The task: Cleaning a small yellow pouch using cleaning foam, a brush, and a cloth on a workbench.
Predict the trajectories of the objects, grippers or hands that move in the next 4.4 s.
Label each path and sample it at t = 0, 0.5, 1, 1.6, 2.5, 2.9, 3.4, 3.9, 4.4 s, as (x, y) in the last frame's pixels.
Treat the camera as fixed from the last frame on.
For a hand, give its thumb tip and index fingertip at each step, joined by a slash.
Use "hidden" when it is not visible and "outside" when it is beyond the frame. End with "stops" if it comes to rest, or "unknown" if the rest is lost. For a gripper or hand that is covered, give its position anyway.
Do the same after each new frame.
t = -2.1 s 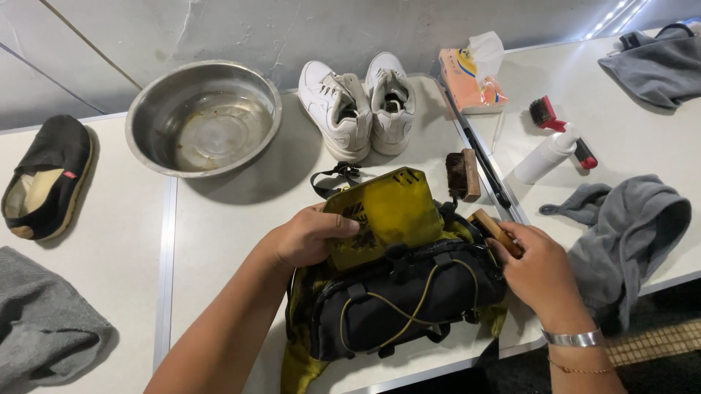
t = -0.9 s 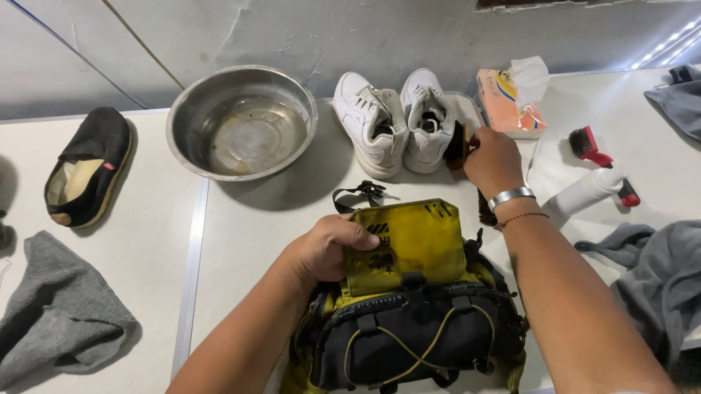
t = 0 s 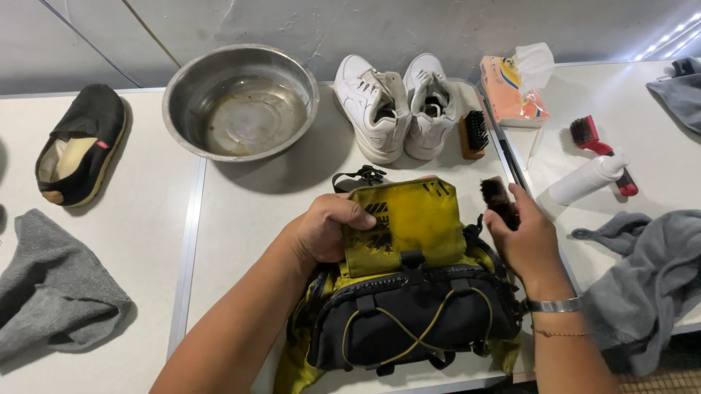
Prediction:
yellow and black waist pouch: (407, 285) (410, 285) (411, 286) (406, 288) (378, 297) (378, 296) (392, 293) (401, 288) (399, 283)
brown wooden brush with shaggy dark bristles: (498, 202) (495, 200) (478, 199) stops
white foam pump bottle: (586, 180) (586, 180) (586, 180) (594, 188) (401, 236) (399, 235) (469, 223) (600, 173) (580, 178)
left hand: (375, 225)/(381, 224) (374, 229)/(371, 228) (369, 227)/(394, 223) (359, 232)/(418, 190) (353, 197)/(397, 178) (359, 196)/(398, 178) (359, 210)/(399, 178) (371, 241)/(388, 219) (371, 234)/(378, 226)
right hand: (490, 214)/(510, 187) (486, 207)/(491, 193) (568, 206)/(603, 202) (579, 196)/(643, 143) (412, 247)/(381, 203) (407, 245)/(382, 205) (455, 238)/(498, 146) (580, 173)/(625, 150) (480, 228)/(510, 201)

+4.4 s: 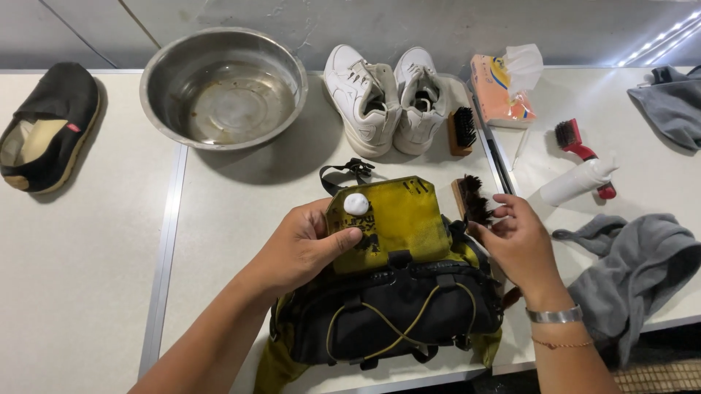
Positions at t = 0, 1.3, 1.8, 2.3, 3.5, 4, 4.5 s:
yellow and black waist pouch: (388, 282) (385, 282) (379, 283) (359, 292) (358, 296) (366, 289) (371, 286)
orange wooden brush with black bristles: (461, 130) (477, 129) (436, 216) (343, 227) (332, 230) (355, 226) (369, 205)
left hand: (361, 232)/(368, 225) (336, 211)/(347, 210) (336, 207)/(346, 207) (335, 206)/(346, 222) (333, 218)/(320, 241) (335, 211)/(321, 235) (334, 202)/(336, 220)
right hand: (468, 228)/(497, 203) (475, 142)/(487, 135) (449, 218)/(456, 187) (380, 229)/(340, 211) (359, 251)/(331, 233) (389, 229)/(350, 215) (405, 215)/(360, 225)

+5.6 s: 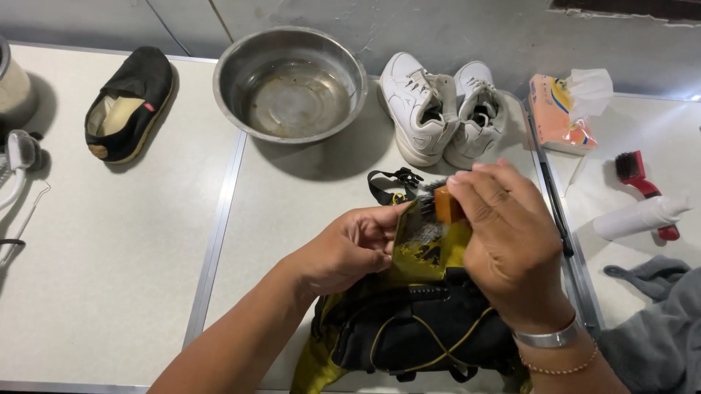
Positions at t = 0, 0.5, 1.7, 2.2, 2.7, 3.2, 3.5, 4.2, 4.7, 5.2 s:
yellow and black waist pouch: (423, 293) (418, 293) (422, 296) (424, 292) (423, 293) (421, 294) (422, 292) (408, 303) (410, 299) (440, 298)
orange wooden brush with black bristles: (442, 204) (432, 206) (436, 239) (456, 220) (438, 211) (408, 215) (427, 199) (407, 222) (402, 218) (597, 192)
left hand: (394, 264)/(430, 212) (399, 257)/(430, 214) (402, 254)/(430, 210) (395, 253)/(426, 203) (398, 255)/(429, 207) (401, 256)/(431, 206) (401, 255)/(432, 206) (399, 253)/(423, 205) (403, 255)/(429, 223) (391, 256)/(434, 196)
right hand: (484, 221)/(440, 199) (470, 213)/(436, 200) (452, 245)/(435, 226) (503, 248)/(447, 236) (477, 220)/(440, 203) (464, 221)/(415, 205) (467, 212)/(422, 191) (447, 251)/(406, 230) (434, 242)/(397, 223) (591, 198)/(630, 164)

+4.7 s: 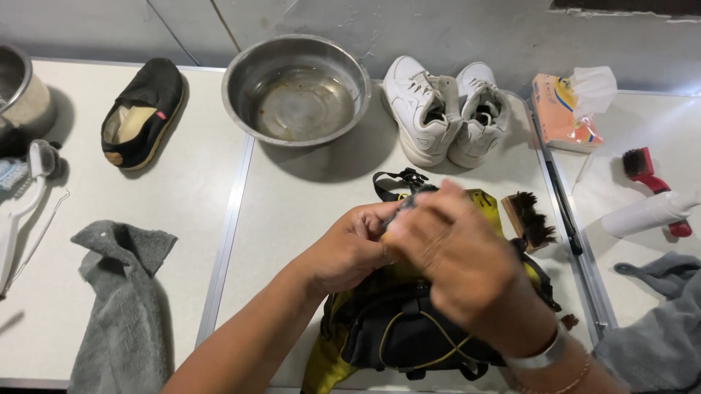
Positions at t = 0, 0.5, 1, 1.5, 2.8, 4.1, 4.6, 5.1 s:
yellow and black waist pouch: (416, 295) (446, 295) (396, 311) (416, 309) (464, 302) (453, 301) (369, 330) (373, 329)
orange wooden brush with black bristles: (407, 214) (607, 188) (451, 228) (481, 228) (651, 205) (581, 267) stops
large blue-gray cloth: (659, 326) (659, 326) (659, 326) (659, 326) (659, 326) hidden (519, 295) (513, 282)
left hand: (410, 252)/(435, 220) (398, 253)/(439, 194) (404, 239)/(439, 208) (405, 240)/(437, 219) (404, 245)/(440, 210) (400, 225)/(440, 213) (388, 206)/(427, 228) (394, 208)/(427, 227)
right hand: (439, 237)/(402, 219) (595, 193)/(632, 157) (411, 251)/(426, 217) (437, 236)/(444, 212) (594, 205)/(613, 184) unknown

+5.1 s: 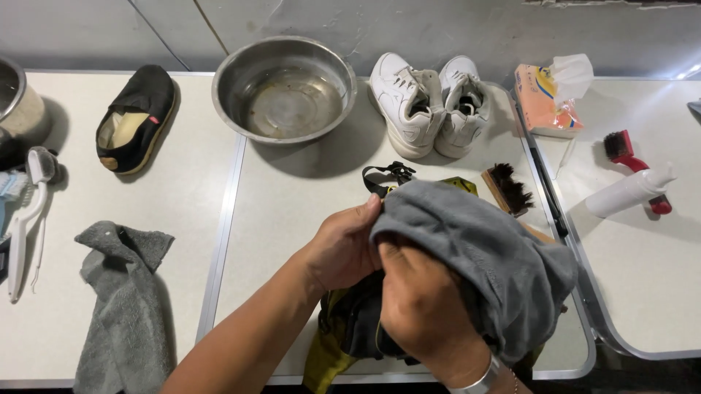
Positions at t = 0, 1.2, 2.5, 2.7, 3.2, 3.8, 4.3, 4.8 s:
yellow and black waist pouch: (361, 315) (441, 282) (415, 286) (403, 292) (398, 297) (401, 300) (390, 301) (375, 311)
orange wooden brush with black bristles: (539, 234) (539, 234) (414, 204) (395, 233) (388, 225) (393, 216) (394, 219) (379, 233)
large blue-gray cloth: (482, 257) (650, 272) (616, 280) stops
left hand: (376, 199)/(409, 216) (385, 217)/(421, 210) (393, 246)/(420, 206) (395, 238)/(426, 206) (393, 253)/(418, 210) (384, 260)/(415, 214) (385, 274)/(422, 200) (383, 269)/(409, 226)
right hand: (393, 262)/(379, 236) (673, 259)/(663, 278) (464, 221)/(415, 184) (439, 231)/(394, 205) (426, 237)/(391, 217) (381, 256)/(385, 215) (383, 247)/(385, 219) (375, 258)/(374, 237)

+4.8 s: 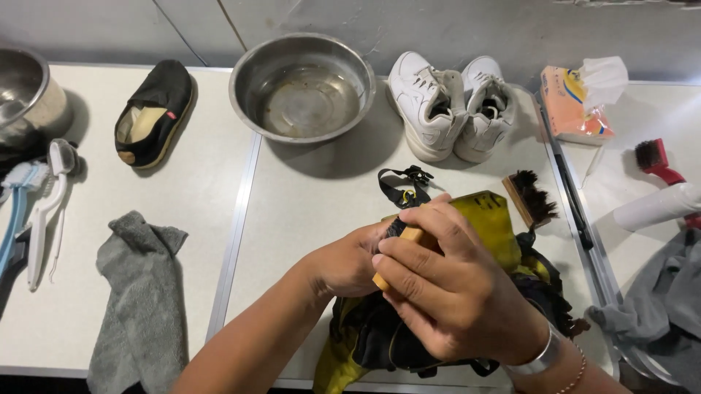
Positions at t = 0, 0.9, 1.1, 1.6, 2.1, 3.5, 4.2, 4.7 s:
yellow and black waist pouch: (389, 323) (403, 319) (387, 323) (419, 308) (430, 300) (435, 300) (481, 259) (441, 303)
orange wooden brush with black bristles: (401, 247) (417, 230) (404, 242) (448, 226) (465, 226) (468, 240) (418, 276) (477, 217)
left hand: (398, 279)/(427, 235) (403, 281)/(443, 216) (401, 278)/(437, 224) (398, 277)/(442, 198) (412, 230)/(444, 202) (404, 225)/(441, 216) (404, 222)/(440, 215) (408, 229)/(446, 199)
right hand: (393, 270)/(393, 248) (403, 256)/(403, 234) (402, 260)/(402, 246) (425, 248)/(430, 225) (439, 249)/(443, 236) (442, 265)/(442, 261) (410, 293)/(410, 279) (458, 228)/(467, 206)

